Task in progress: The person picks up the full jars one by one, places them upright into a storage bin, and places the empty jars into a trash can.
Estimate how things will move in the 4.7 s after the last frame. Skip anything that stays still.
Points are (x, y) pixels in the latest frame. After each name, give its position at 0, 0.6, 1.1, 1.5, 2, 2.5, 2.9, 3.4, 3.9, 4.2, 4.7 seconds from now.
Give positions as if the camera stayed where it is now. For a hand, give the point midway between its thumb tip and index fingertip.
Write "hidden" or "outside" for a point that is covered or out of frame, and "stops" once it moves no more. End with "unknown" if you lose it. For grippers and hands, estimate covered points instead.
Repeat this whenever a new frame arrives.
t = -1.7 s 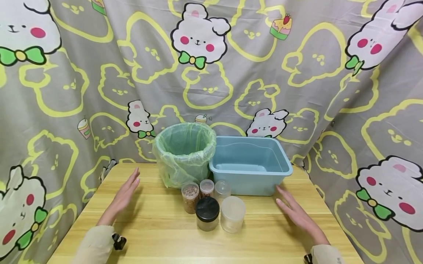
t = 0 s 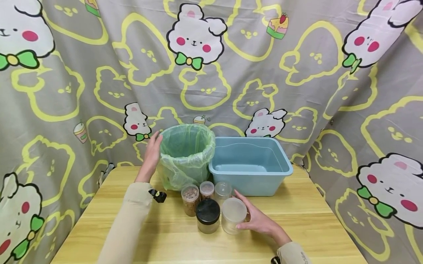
wide empty jar with translucent lid: (233, 216) (233, 216) (234, 216) (234, 216) (235, 217) (237, 211) (237, 198) (233, 176) (224, 156) (219, 146) (209, 135)
right hand: (237, 209) (235, 210) (235, 211) (236, 211) (237, 210) (239, 204) (240, 192) (238, 170) (231, 149) (226, 139) (217, 129)

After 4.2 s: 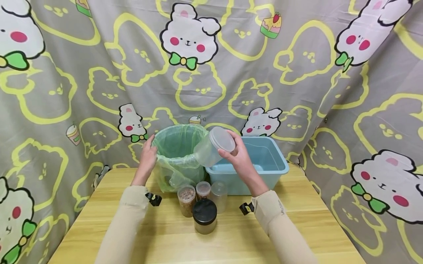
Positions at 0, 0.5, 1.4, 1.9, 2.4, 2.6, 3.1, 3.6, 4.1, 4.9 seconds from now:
wide empty jar with translucent lid: (214, 146) (205, 134) (192, 135) (190, 140) (191, 140) (191, 140) (189, 144) (190, 144) hidden hidden
right hand: (222, 139) (212, 129) (195, 128) (194, 133) (192, 136) (192, 137) (190, 140) (191, 141) (192, 140) (208, 152)

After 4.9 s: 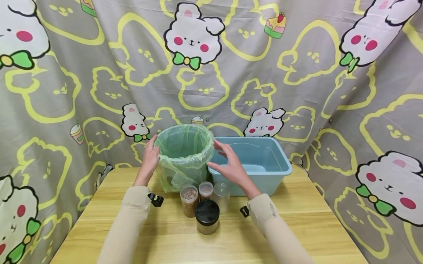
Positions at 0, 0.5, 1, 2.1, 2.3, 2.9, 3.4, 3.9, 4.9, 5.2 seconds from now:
slim empty clear jar: (221, 198) (221, 198) (222, 197) (224, 197) (225, 196) (228, 180) (224, 157) (215, 138) (199, 132) (201, 136)
right hand: (211, 152) (227, 182) (223, 191) (221, 190) (221, 188) (226, 173) (225, 149) (219, 127) (199, 124) (199, 128)

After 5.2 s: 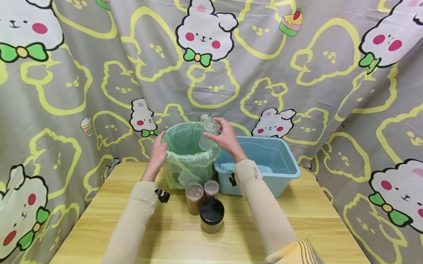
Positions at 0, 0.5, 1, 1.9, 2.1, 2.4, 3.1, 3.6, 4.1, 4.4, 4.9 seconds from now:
right hand: (208, 126) (208, 128) (208, 129) (211, 129) (214, 130) (216, 136) (220, 177) (223, 202) (216, 214) (214, 217) (208, 220)

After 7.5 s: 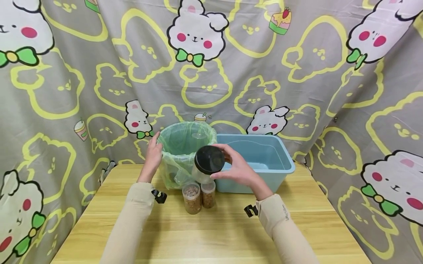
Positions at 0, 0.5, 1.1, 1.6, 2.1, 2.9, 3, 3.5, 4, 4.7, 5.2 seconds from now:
empty jar with black lid: (208, 164) (207, 143) (196, 133) (187, 135) (184, 139) (181, 153) stops
right hand: (210, 161) (210, 138) (197, 127) (188, 130) (184, 136) (182, 138) (182, 138) (183, 137) (187, 137) (204, 145) (251, 147)

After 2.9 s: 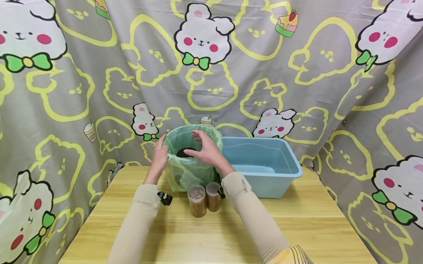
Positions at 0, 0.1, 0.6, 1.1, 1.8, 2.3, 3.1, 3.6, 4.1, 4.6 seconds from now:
right hand: (188, 140) (188, 140) (189, 139) (192, 139) (210, 147) (256, 150) (292, 150) (292, 154) stops

